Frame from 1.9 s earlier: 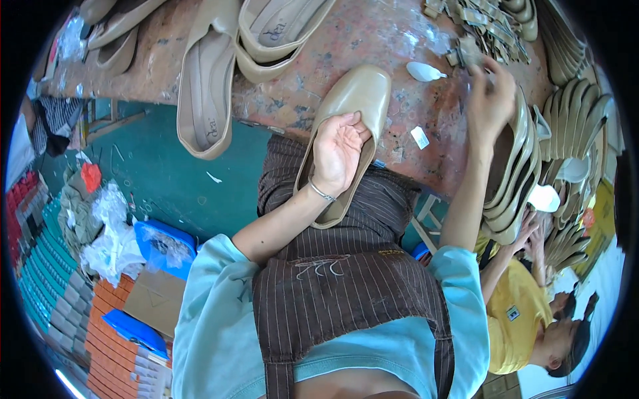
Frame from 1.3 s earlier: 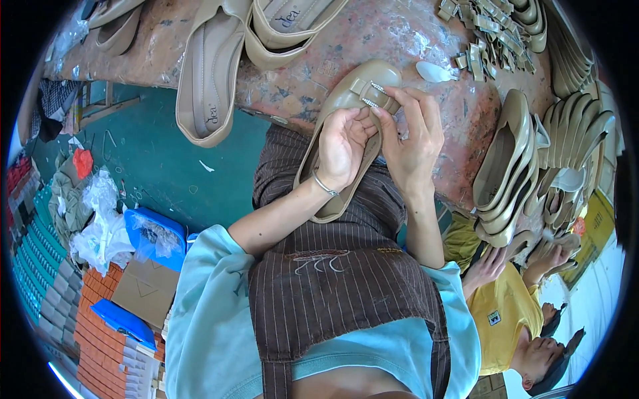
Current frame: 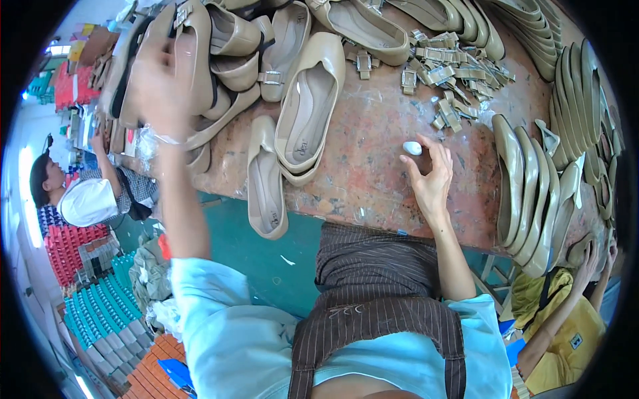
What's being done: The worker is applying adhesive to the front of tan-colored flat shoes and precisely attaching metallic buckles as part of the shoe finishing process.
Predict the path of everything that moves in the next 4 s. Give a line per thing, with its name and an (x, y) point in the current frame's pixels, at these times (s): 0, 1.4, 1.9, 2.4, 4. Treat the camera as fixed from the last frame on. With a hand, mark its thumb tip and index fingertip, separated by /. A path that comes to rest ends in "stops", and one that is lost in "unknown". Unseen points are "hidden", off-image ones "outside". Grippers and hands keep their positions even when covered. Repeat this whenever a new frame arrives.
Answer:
tan flat shoe: (312, 98) (387, 206) (385, 212) stops
small white glue bottle: (412, 149) (425, 195) (419, 190) (416, 191) (414, 137)
metal buckle on tan strap: (448, 115) (448, 115) (448, 115) (448, 115) (453, 178)
left hand: (187, 50)/(165, 50) (400, 206)/(397, 185) (403, 193)/(398, 189) (404, 193)/(402, 183) (401, 195)/(397, 189)
right hand: (406, 159)/(418, 139) (422, 199)/(427, 188) (418, 195)/(424, 184) (417, 195)/(422, 185) (465, 179)/(459, 170)

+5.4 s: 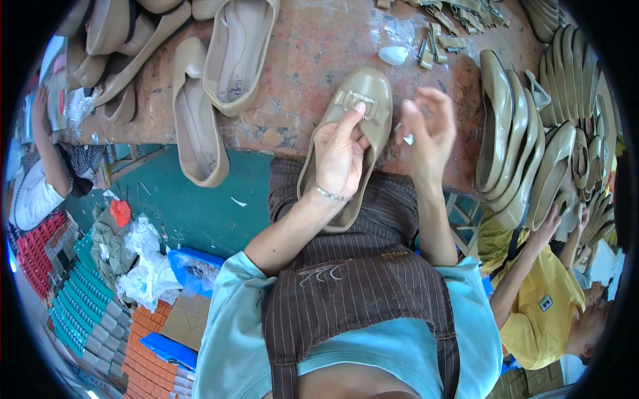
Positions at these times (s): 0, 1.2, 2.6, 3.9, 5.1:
tan flat shoe: (349, 143) (113, 11) stops
tan flat shoe: (241, 50) (259, 39) (355, 155) stops
small white glue bottle: (393, 55) (399, 63) (400, 128) (411, 125) (377, 48)
metal buckle on tan strap: hidden hidden (431, 54) (431, 54) (423, 91)
left hand: (356, 107)/(363, 101) (285, 108)/(269, 107) (378, 130)/(380, 121) (374, 130)/(373, 123) (358, 129)/(365, 122)
right hand: (406, 104)/(420, 90) (389, 72)/(404, 58) (400, 136)/(405, 121) (412, 132)/(415, 113) (440, 103)/(447, 98)

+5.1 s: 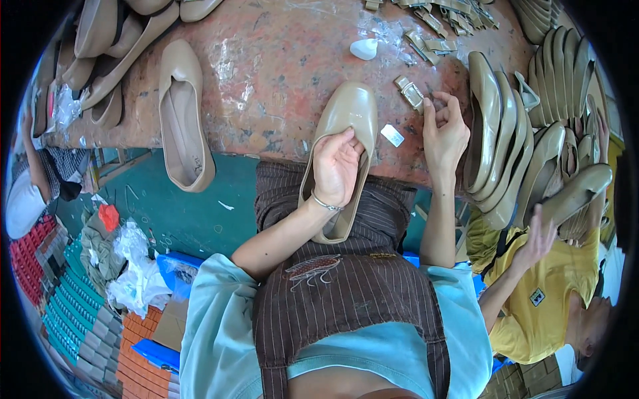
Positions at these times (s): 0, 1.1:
metal buckle on tan strap: (409, 93) (354, 115)
left hand: (344, 131)/(351, 124) (343, 123)/(360, 114)
right hand: (427, 104)/(434, 99) (364, 129)/(367, 107)

